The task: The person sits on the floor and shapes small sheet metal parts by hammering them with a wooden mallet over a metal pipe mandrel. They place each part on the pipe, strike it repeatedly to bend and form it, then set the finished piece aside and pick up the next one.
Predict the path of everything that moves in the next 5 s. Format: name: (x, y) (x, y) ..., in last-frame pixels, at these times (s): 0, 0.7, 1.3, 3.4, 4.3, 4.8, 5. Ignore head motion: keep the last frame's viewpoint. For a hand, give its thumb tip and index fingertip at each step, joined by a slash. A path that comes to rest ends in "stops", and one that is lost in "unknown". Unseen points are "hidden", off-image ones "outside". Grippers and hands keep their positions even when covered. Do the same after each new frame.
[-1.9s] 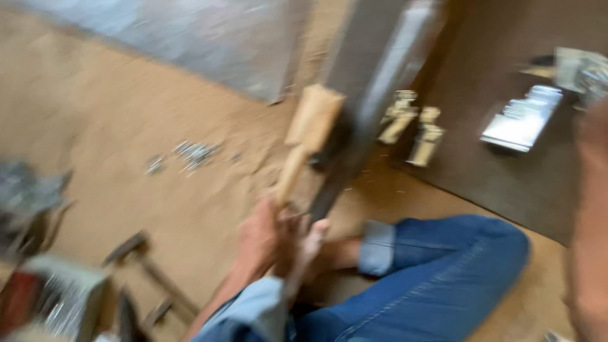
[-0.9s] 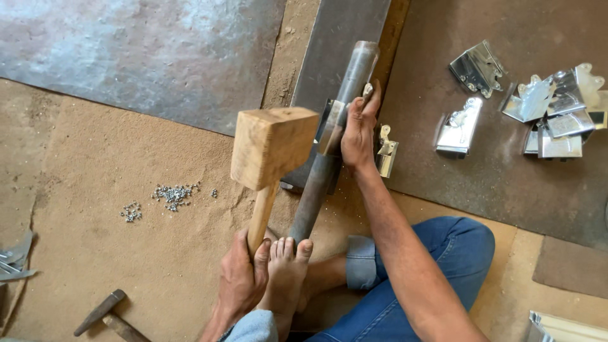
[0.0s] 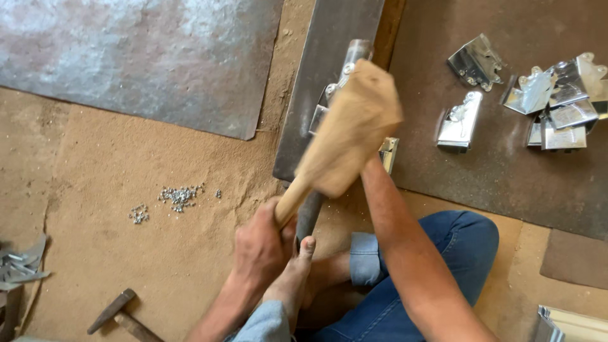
wooden mallet: (347, 133) (255, 136) (266, 100) (184, 266) stops
folded sheet metal part: (330, 103) (352, 65) (349, 88) hidden (342, 56) (346, 30) (348, 19)
left hand: (291, 217)/(279, 201) (266, 218)/(263, 210) (265, 190)/(263, 189) (310, 238)/(304, 224) (297, 239)/(298, 224) (299, 248)/(299, 232) (298, 238)/(295, 223)
right hand: (336, 101)/(352, 85) (371, 46)/(346, 83) (386, 49)/(341, 57) unknown

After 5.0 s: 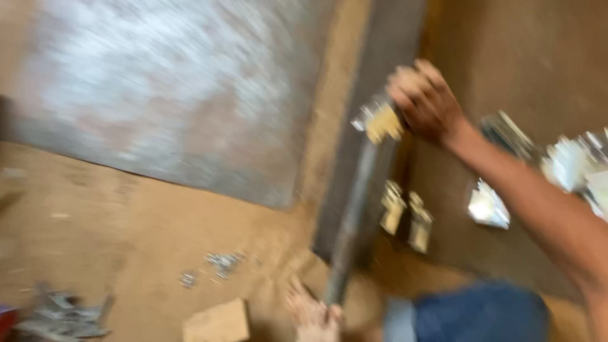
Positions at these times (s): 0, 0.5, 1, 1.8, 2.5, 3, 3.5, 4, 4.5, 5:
wooden mallet: (217, 324) (236, 233) (321, 148) (337, 133) (316, 194) (312, 212) (319, 244) (336, 178) (298, 218) (281, 209)
folded sheet metal part: (380, 118) (361, 174) (363, 189) (373, 163) (372, 172) (387, 120) (386, 129) (382, 146) (476, 161) (423, 227)
folded sheet metal part: (488, 205) (488, 205) (488, 205) (488, 205) (488, 205) (488, 205) (488, 205) (488, 205) (488, 205) (495, 193)
left hand: (330, 310)/(327, 293) (263, 294)/(249, 282) (308, 242)/(293, 219) (316, 232)/(306, 214) (301, 276)/(288, 257) (297, 297)/(288, 284) (303, 280)/(308, 267) (309, 269)/(299, 264) (297, 304)/(285, 292) (292, 298)/(279, 283)
right hand: (401, 94)/(394, 89) (388, 148)/(386, 136) (408, 107)/(391, 134) (396, 123)/(367, 127) (393, 142)/(382, 142) (373, 121)/(377, 105) (405, 132)/(362, 138) (413, 124)/(365, 130) (452, 162)/(488, 161) (466, 208)/(505, 207)

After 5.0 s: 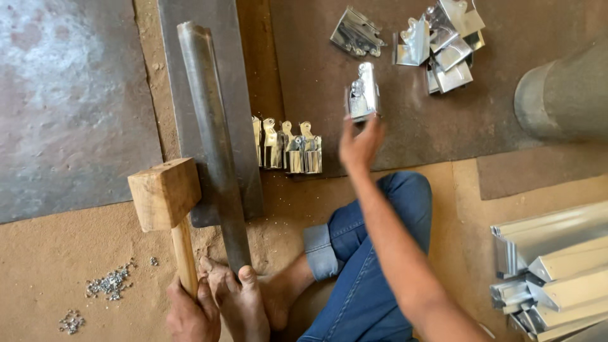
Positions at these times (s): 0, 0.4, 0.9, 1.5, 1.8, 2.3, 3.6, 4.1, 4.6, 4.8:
wooden mallet: (165, 195) (168, 196) (166, 193) (173, 190) (181, 183) (177, 179) (128, 127) (138, 124) (160, 164) (172, 158)
folded sheet metal part: (359, 103) (371, 108) (353, 137) (351, 134) (352, 129) (214, 85) (221, 76) (231, 74) (251, 53) (243, 87)
folded sheet metal part: (363, 92) (375, 96) (391, 125) stops
left hand: (204, 281)/(184, 273) (207, 281)/(190, 273) (205, 280)/(187, 273) (208, 279)/(192, 274) (211, 274)/(192, 268) (208, 272)/(196, 270) (171, 238)/(181, 230) (164, 230)/(173, 227) (183, 233)/(179, 227) (198, 248)/(197, 248)
right hand: (344, 117)/(376, 102) (370, 103)/(383, 95) (390, 120)/(413, 119) (347, 137)/(384, 121) (352, 118)/(373, 124) (209, 89)/(242, 48) (214, 29)/(225, 78) (224, 31)/(190, 68) (244, 37)/(209, 68) (260, 63)/(233, 87)

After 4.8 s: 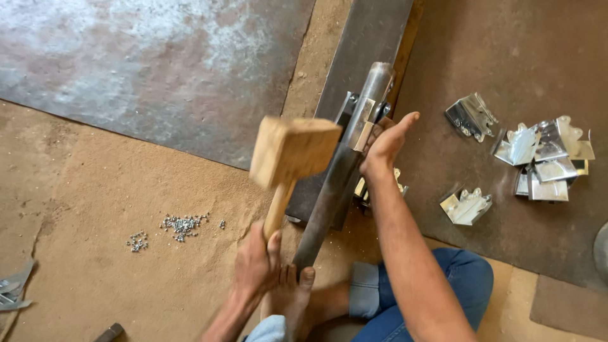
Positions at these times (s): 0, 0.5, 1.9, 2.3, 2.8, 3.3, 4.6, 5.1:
wooden mallet: (293, 152) (287, 189) (298, 96) (345, 118) (288, 132) (289, 184) (341, 132) (296, 156)
folded sheet metal part: (363, 122) (396, 35) (357, 128) (357, 131) (356, 134) hidden (377, 81) (380, 79)
left hand: (277, 234)/(272, 234) (265, 265)/(256, 257) (291, 190)/(289, 190) (296, 194)/(288, 194) (274, 225)/(266, 221) (266, 267)/(255, 259) (293, 217)/(283, 206) (273, 240)/(264, 233)
right hand: (401, 112)/(362, 119) (402, 27)/(402, 15) (399, 78)/(358, 94) (392, 88)/(351, 96) (403, 101)/(363, 116) unknown

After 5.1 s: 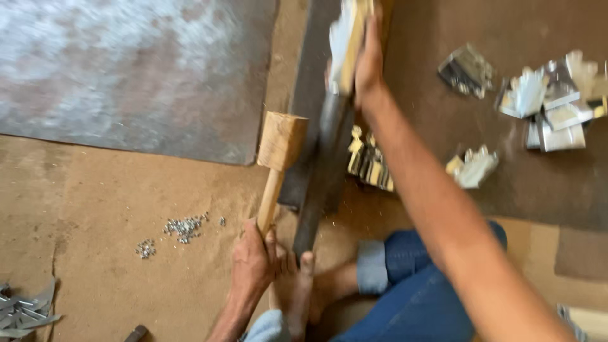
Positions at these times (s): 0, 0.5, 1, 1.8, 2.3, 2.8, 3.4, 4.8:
wooden mallet: (282, 143) (271, 169) (262, 166) (281, 162) (289, 159) (285, 157) (256, 99) (299, 133)
folded sheet metal part: (348, 46) (383, 118) (407, 169) stops
folded sheet metal part: (473, 167) (473, 167) (473, 167) (336, 89) (339, 99) (336, 105) (329, 96) hidden
left hand: (272, 229)/(262, 224) (272, 251)/(260, 247) (270, 248)/(256, 243) (276, 245)/(267, 242) (275, 245)/(264, 231) (279, 228)/(269, 223) (262, 215)/(263, 214) (280, 205)/(271, 200)

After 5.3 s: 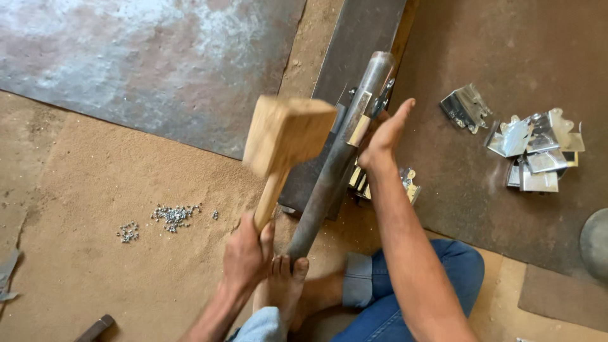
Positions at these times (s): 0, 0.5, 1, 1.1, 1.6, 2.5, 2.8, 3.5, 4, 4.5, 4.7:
wooden mallet: (287, 136) (283, 175) (273, 146) (279, 127) (313, 93) (328, 129) (361, 141) (288, 173) (288, 162) (341, 127) (293, 208)
folded sheet metal part: (362, 116) (395, 16) (342, 127) (341, 141) (346, 139) (351, 119) (352, 110) (363, 97) (371, 86) (372, 71) (373, 71)
left hand: (272, 226)/(263, 221) (262, 258)/(250, 253) (261, 238)/(254, 230) (269, 228)/(262, 222) (291, 182)/(281, 179) (290, 196)/(280, 186) (289, 205)/(277, 202) (257, 261)/(245, 254) (262, 254)/(253, 246) (292, 210)/(284, 197) (291, 209)/(284, 200)
right hand: (402, 102)/(353, 98) (417, 7)/(419, 7) (380, 83)/(379, 88) (378, 76)/(358, 93) (403, 79)/(365, 87) (389, 81)/(350, 90) (382, 90)/(356, 93) unknown

